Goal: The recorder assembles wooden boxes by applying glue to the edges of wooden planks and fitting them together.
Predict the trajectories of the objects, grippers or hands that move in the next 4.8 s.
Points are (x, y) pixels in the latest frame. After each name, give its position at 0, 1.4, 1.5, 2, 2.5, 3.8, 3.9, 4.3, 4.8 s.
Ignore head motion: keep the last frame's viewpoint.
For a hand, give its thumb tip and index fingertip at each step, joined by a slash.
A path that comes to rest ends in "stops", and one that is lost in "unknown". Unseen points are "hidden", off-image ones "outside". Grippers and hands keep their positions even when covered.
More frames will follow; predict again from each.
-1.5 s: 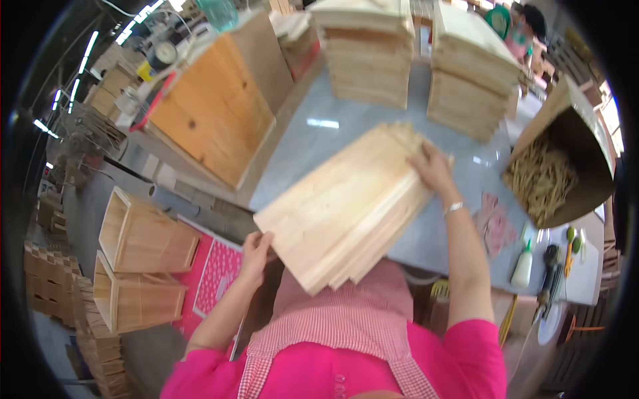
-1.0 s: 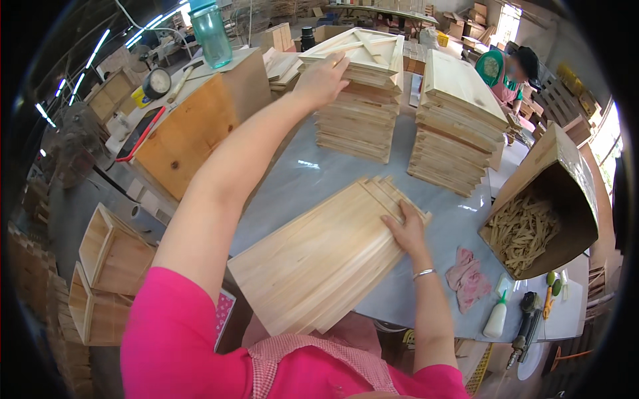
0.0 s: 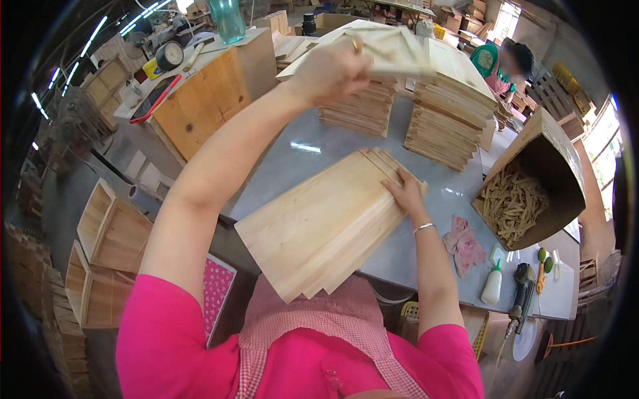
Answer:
knotty wooden side panel: (364, 52) (297, 217) (296, 219) (297, 220) (308, 221) (312, 216) stops
wooden side panel: (312, 219) (332, 248) (331, 249) (330, 248) (341, 245) (349, 235) stops
wooden side panel: (351, 239) (349, 247) (348, 249) (347, 249) (358, 245) (364, 234) stops
white glue bottle with green nozzle: (492, 285) (492, 285) (492, 285) (492, 285) (492, 285) (410, 162) (408, 162) (420, 168) (447, 183)
left hand: (365, 81)/(377, 63) (248, 247)/(246, 241) (249, 248)/(247, 243) (239, 249)/(236, 247) (340, 201)/(347, 182) (350, 213)/(357, 197) stops
right hand: (384, 184)/(400, 170) (388, 177)/(403, 165) (388, 177)/(402, 165) (388, 177)/(401, 165) (473, 237)/(493, 233) (407, 163)/(423, 158) (406, 165)/(420, 158) (419, 175)/(428, 161) (446, 184)/(460, 176)

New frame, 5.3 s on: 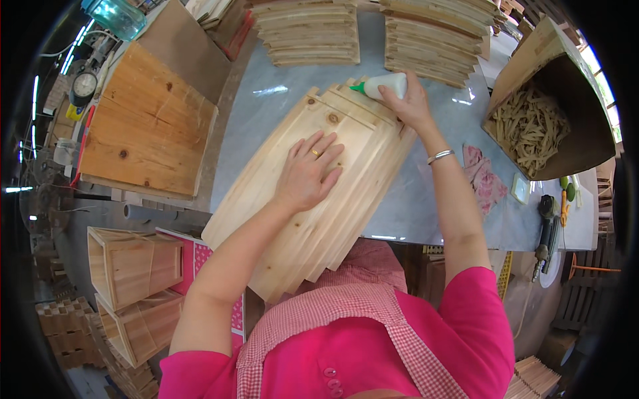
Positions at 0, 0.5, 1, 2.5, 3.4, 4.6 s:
knotty wooden side panel: (292, 185) (290, 187) (291, 188) (288, 196) (284, 209) (296, 197)
wooden side panel: (334, 199) (335, 205) (334, 201) (336, 207) (326, 221) (333, 212)
wooden side panel: (353, 196) (354, 200) (353, 197) (354, 204) (346, 218) (352, 208)
wooden side panel: (372, 190) (373, 193) (371, 193) (371, 198) (362, 214) (371, 203)
white glue bottle with green nozzle: (384, 87) (434, 116) (371, 94) (412, 139) (392, 210) (431, 182)
left hand: (337, 171)/(340, 148) (336, 170)/(336, 146) (339, 170)/(333, 143) (336, 164)/(330, 142) (339, 160)/(335, 138) (331, 163)/(328, 141)
right hand: (381, 87)/(396, 74) (432, 122)/(444, 102) (370, 98)/(381, 78) (413, 146)/(426, 127) (397, 214)/(407, 203) (444, 188)/(446, 181)

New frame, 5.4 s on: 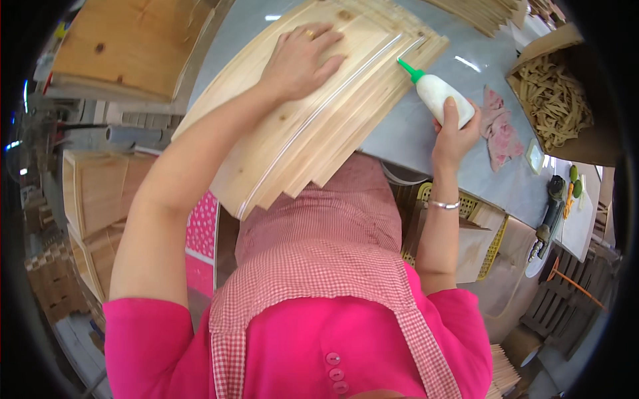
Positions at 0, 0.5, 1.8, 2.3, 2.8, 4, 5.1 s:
knotty wooden side panel: (285, 100) (273, 114) (285, 89) (281, 95) (270, 103) (277, 91) (276, 86)
wooden side panel: (326, 122) (323, 121) (329, 115) (326, 118) (320, 120) (325, 113) (318, 107)
wooden side panel: (349, 120) (350, 123) (360, 115) (359, 116) (339, 129) (351, 118) (355, 105)
white glue bottle with green nozzle: (441, 98) (357, 196) (467, 88) (462, 81) (403, 160) (432, 162) (465, 97)
left hand: (338, 59)/(338, 36) (347, 56)/(342, 37) (225, 176)/(247, 163) (227, 177)/(245, 164) (225, 171)/(247, 156) (256, 164)/(284, 153) (242, 162)/(272, 150)
right hand: (450, 98)/(457, 100) (348, 210)/(366, 189) (480, 90)/(483, 96) (472, 78)/(482, 85) (407, 167)/(420, 158) (452, 179)/(454, 163) (475, 96)/(486, 96)

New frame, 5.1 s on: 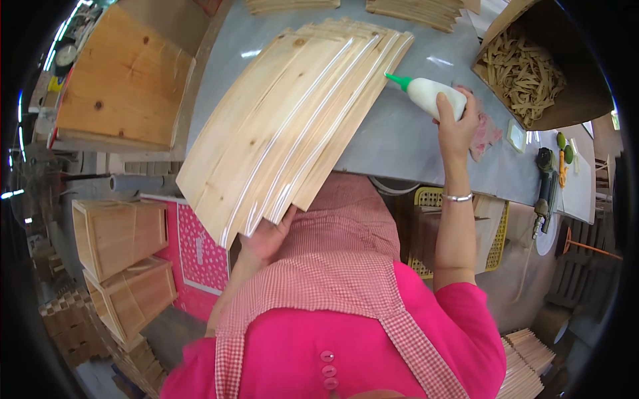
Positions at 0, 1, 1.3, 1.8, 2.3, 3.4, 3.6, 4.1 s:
knotty wooden side panel: (260, 125) (242, 145) (258, 137) (262, 136) (253, 157) (126, 140) (174, 97) (182, 93)
wooden side panel: (301, 138) (289, 136) (306, 139) (314, 142) (315, 147) hidden hidden hidden
wooden side panel: (326, 133) (304, 152) (326, 148) stops
wooden side panel: (349, 128) (354, 114) (363, 118) (365, 118) (205, 102) stops
white glue bottle with green nozzle: (434, 98) (381, 195) (401, 201) (523, 167) (522, 169) (518, 175) stops
left hand: (241, 199)/(266, 184) (245, 192)/(272, 177) (252, 190)/(278, 174) (262, 190)/(285, 177) (191, 186)/(217, 168) (124, 239)/(126, 204) (153, 212)/(174, 164) (184, 185)/(204, 144)
right hand: (439, 95)/(451, 92) (385, 200)/(399, 182) (411, 210)/(420, 189) (521, 168)/(534, 181) (464, 141)/(474, 132) unknown

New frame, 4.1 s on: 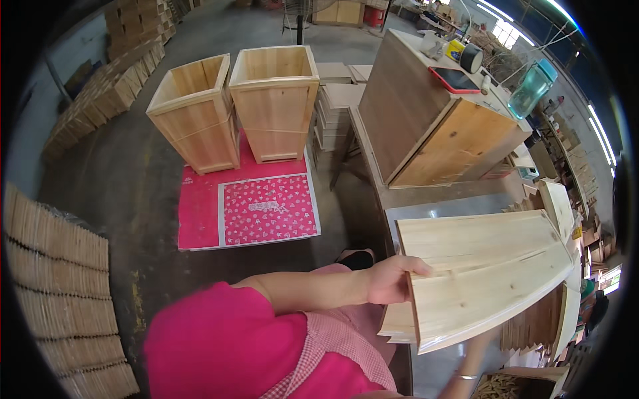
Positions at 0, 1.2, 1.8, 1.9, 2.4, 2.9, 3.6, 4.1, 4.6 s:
knotty wooden side panel: (489, 269) (446, 288) (445, 252) (449, 252) (453, 277) (454, 296) (451, 288) stops
wooden side panel: (399, 319) (451, 335) (438, 332) (436, 332) (434, 329) (430, 332) (422, 330) stops
left hand: (424, 269)/(442, 269) (381, 267)/(406, 272) (397, 276)/(405, 252) (402, 279)/(409, 254) (406, 304)/(413, 292) (400, 322)/(410, 313) (405, 312)/(418, 294) stops
right hand: (493, 304)/(503, 295) (391, 341)/(409, 323) unknown

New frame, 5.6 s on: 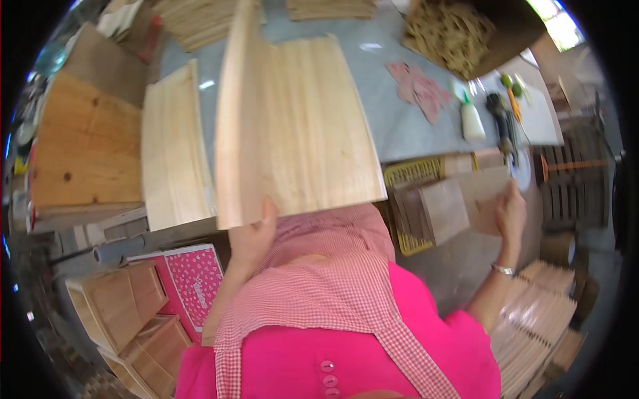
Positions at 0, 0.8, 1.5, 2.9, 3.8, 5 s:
knotty wooden side panel: (240, 125) (231, 119) (234, 121) hidden (243, 120) (273, 126)
wooden side panel: hidden hidden hidden outside (430, 90) (393, 97)
small square plywood base: (486, 199) outside outside hidden (294, 17) (303, 16)
left hand: (265, 200)/(255, 187) (259, 208)/(256, 202) (265, 212)/(257, 201) unknown
right hand: (501, 195)/(505, 184) (302, 10)/(294, 4) (285, 11)/(284, 4) outside (448, 168)/(462, 153) (401, 185)/(410, 158)

